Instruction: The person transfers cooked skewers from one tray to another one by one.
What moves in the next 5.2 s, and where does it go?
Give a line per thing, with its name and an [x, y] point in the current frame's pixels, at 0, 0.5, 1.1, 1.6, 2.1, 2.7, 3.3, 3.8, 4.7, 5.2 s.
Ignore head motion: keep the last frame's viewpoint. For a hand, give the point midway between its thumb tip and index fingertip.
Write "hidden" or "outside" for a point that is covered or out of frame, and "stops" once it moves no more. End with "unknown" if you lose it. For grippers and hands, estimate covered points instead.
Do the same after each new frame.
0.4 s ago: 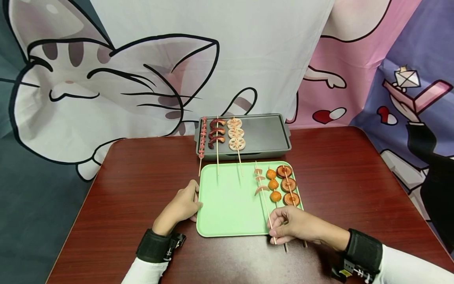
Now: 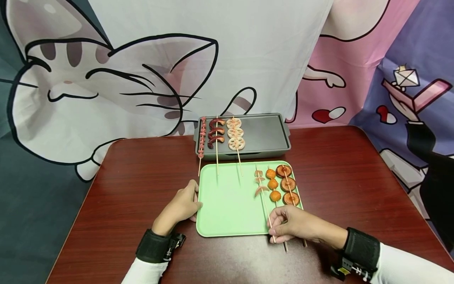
right hand: [264, 232] [263, 233] [265, 239] [266, 241] [265, 239] [259, 208] [250, 174] [240, 169] [236, 166] [237, 169]

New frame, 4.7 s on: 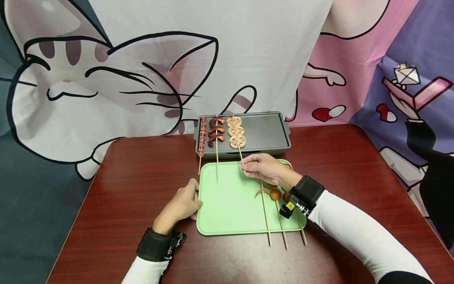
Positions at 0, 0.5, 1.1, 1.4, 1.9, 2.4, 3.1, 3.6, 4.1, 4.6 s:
lotus root skewer: [238, 141] [238, 142] [240, 145] [241, 149] [241, 156] [244, 165] [250, 179] [251, 189] [251, 194] [249, 195]
right hand: [236, 165] [237, 168] [239, 173] [240, 179] [240, 189] [244, 200] [250, 217] [251, 228] stops

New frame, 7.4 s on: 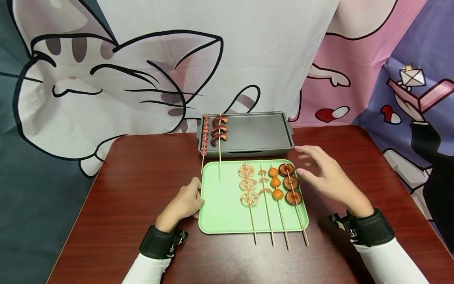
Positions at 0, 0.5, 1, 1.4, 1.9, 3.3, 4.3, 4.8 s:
left hand: [197, 196] [197, 195] [198, 196] [198, 195] [198, 195] [192, 149] [218, 158] [218, 160]
right hand: [290, 160] [301, 162] [294, 183] [293, 189] stops

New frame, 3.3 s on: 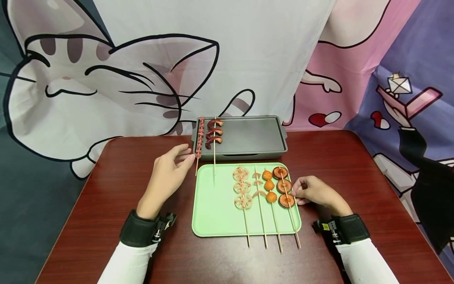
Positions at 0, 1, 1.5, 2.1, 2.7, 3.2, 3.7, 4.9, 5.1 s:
dark red octopus tentacle skewer: [214, 140] [214, 140] [215, 140] [216, 139] [218, 139] [217, 145] [219, 159] [221, 190] [221, 192]
left hand: [187, 151] [213, 160] [213, 163] [213, 157] [213, 159] [215, 171] [216, 189] [217, 223] [217, 224]

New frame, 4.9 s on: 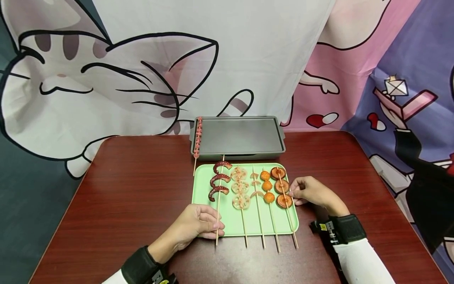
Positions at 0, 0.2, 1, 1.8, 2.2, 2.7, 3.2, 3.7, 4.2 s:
left hand: [215, 224] [215, 225] [217, 224] [210, 217] [203, 199] [189, 178] [183, 167] [190, 165] [191, 166]

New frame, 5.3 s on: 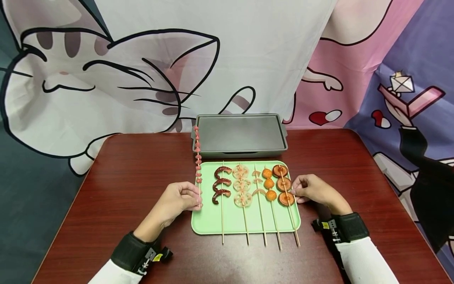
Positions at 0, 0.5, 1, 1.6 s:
skewer of small red meat pieces: [199, 164] [204, 177] [206, 189] [204, 199]
left hand: [195, 198] [198, 213] [200, 228] [197, 238]

